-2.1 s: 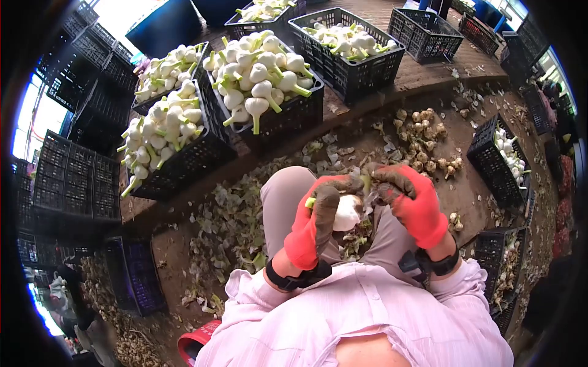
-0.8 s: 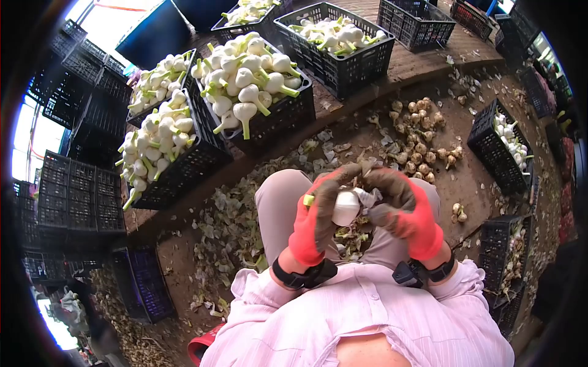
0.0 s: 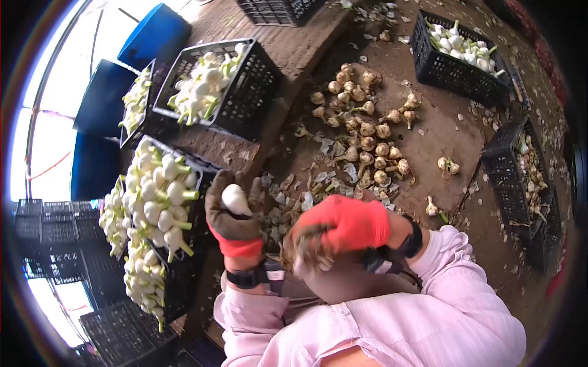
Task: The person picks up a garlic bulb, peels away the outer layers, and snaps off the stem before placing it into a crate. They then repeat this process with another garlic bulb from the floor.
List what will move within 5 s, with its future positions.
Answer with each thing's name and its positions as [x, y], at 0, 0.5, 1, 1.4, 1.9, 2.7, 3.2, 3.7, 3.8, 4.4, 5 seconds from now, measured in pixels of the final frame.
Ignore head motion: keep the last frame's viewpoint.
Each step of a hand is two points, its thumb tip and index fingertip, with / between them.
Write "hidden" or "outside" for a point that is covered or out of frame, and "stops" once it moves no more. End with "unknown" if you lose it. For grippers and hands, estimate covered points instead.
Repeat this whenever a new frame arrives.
garlic bulb with green stem: [235, 199] [203, 70] hidden hidden hidden hidden hidden hidden hidden hidden hidden
garlic bulb with green stem: [367, 144] [368, 135] [325, 137] [286, 335] outside [254, 357] [244, 354] [238, 349] [245, 353] [215, 350] [231, 350]
left hand: [217, 191]/[227, 177] [185, 76]/[192, 83] [354, 178]/[318, 126] [324, 337]/[284, 299] outside/[262, 352] outside/[244, 328] [266, 360]/[237, 322] [268, 354]/[232, 318] [275, 357]/[232, 327] [195, 343]/[211, 320] [216, 345]/[228, 320]
right hand: [317, 257]/[290, 246] [365, 148]/[371, 137] [340, 161]/[330, 135] [304, 320]/[295, 286] outside/[280, 358] [279, 355]/[266, 342] [271, 359]/[254, 348] [265, 366]/[249, 342] [271, 357]/[256, 349] [256, 333]/[251, 316] [251, 348]/[237, 344]

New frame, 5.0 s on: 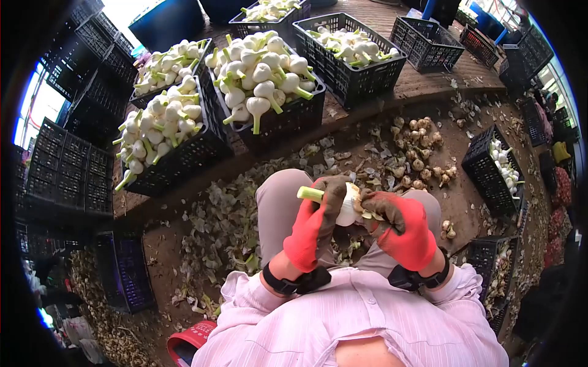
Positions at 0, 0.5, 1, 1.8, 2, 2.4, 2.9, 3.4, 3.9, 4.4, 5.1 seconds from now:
garlic bulb with green stem: [346, 204] [339, 221] [342, 206] [363, 135] [364, 89] [396, 52] hidden hidden hidden hidden hidden
garlic bulb with green stem: hidden hidden hidden hidden hidden [420, 165] [436, 145] [437, 175] [404, 180] [396, 178] [385, 173]
left hand: [337, 187]/[345, 179] [314, 196]/[351, 187] [336, 202]/[340, 175] [347, 120]/[365, 123] [354, 76]/[365, 83] [397, 55]/[395, 59] [444, 162]/[440, 129] [452, 197]/[451, 152] [430, 179]/[418, 161] [399, 167]/[415, 173] [396, 195]/[399, 143]
right hand: [371, 209]/[366, 196] [372, 207]/[374, 197] [369, 211]/[374, 199] [439, 169]/[437, 156] [417, 214]/[417, 203] [418, 168]/[425, 158] [444, 151]/[445, 143] [478, 168]/[460, 167] [436, 189]/[439, 183] [420, 185]/[422, 161] [431, 183]/[419, 167]

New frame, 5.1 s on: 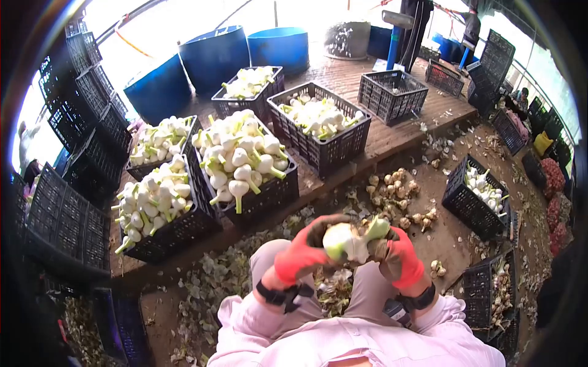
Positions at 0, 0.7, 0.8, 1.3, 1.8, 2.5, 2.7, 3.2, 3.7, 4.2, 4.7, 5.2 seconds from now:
garlic bulb with green stem: [342, 241] [327, 254] [328, 257] [326, 266] [316, 247] [352, 201] [342, 145] [357, 117] hidden hidden hidden hidden
garlic bulb with green stem: hidden hidden hidden hidden hidden hidden hidden [387, 204] [395, 206] [369, 243] [347, 265] [315, 266]
left hand: [343, 262]/[347, 217] [308, 237]/[328, 232] [315, 251]/[326, 234] [307, 251]/[320, 240] [294, 229]/[321, 224] [353, 183]/[360, 182] [336, 131]/[347, 137] [383, 175]/[374, 172] [395, 225]/[391, 188] [368, 231]/[376, 234] [336, 268]/[351, 243] [296, 253]/[320, 241]
right hand: [377, 245]/[367, 233] [345, 247]/[345, 229] [333, 264]/[331, 245] [352, 238]/[350, 230] [369, 218]/[358, 220] [368, 223]/[365, 217] [376, 235]/[377, 235] [387, 201]/[389, 199] [408, 198]/[401, 195] [395, 253]/[392, 236] [389, 255]/[377, 247] [350, 265]/[348, 249]

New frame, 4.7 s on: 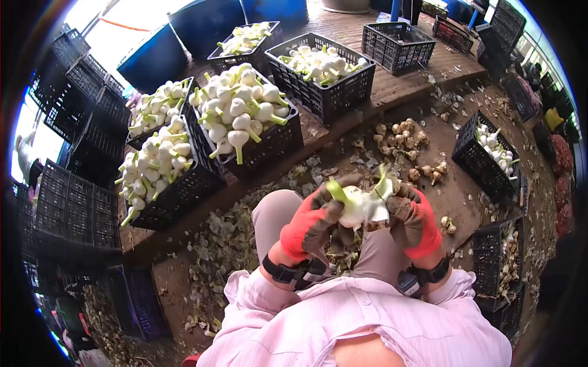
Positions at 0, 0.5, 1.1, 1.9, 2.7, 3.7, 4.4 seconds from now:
garlic bulb with green stem: [352, 207] [316, 209] [329, 204] [325, 214] [331, 209] [350, 180] [383, 140]
left hand: [339, 209]/[356, 182] [292, 192]/[321, 181] [317, 189]/[320, 183] [303, 200]/[324, 188] [321, 200]/[338, 185] [337, 164]/[344, 157] [383, 130]/[384, 123]
right hand: [399, 197]/[385, 188] [356, 208]/[353, 191] [347, 212]/[345, 202] [353, 205]/[350, 195] [348, 201]/[340, 191] [373, 179]/[364, 177] [402, 140]/[399, 145]

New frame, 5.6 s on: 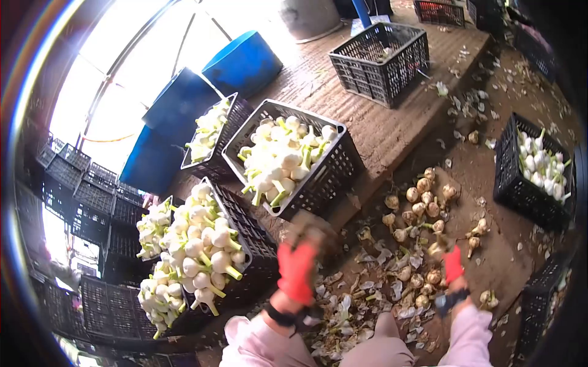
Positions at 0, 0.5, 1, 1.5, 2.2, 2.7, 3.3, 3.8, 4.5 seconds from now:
garlic bulb with green stem: [438, 249] outside outside outside outside outside outside outside [328, 332]
left hand: [316, 239]/[318, 223] outside outside outside outside outside outside outside [321, 315]/[340, 288]
right hand: [439, 253]/[441, 239] outside outside outside outside outside outside outside [368, 328]/[365, 330]

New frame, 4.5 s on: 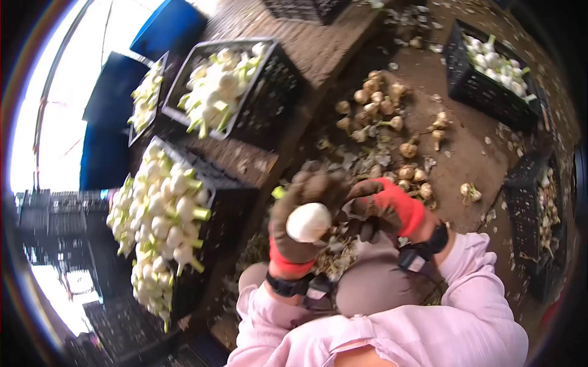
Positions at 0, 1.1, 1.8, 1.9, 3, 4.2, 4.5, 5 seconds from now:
garlic bulb with green stem: [438, 136] [422, 140] [316, 308] [290, 354] outside outside outside [243, 314]
left hand: [292, 201]/[303, 166] [353, 180]/[354, 176] [325, 310]/[290, 295] [304, 366]/[263, 345] outside/[253, 363] outside/[248, 356] outside/[238, 347] [209, 316]/[212, 288]
right hand: [352, 210]/[350, 217] [425, 150]/[431, 143] [334, 325]/[328, 296] outside/[305, 342] outside [270, 366]/[262, 360] outside/[260, 359] [318, 308]/[316, 293]

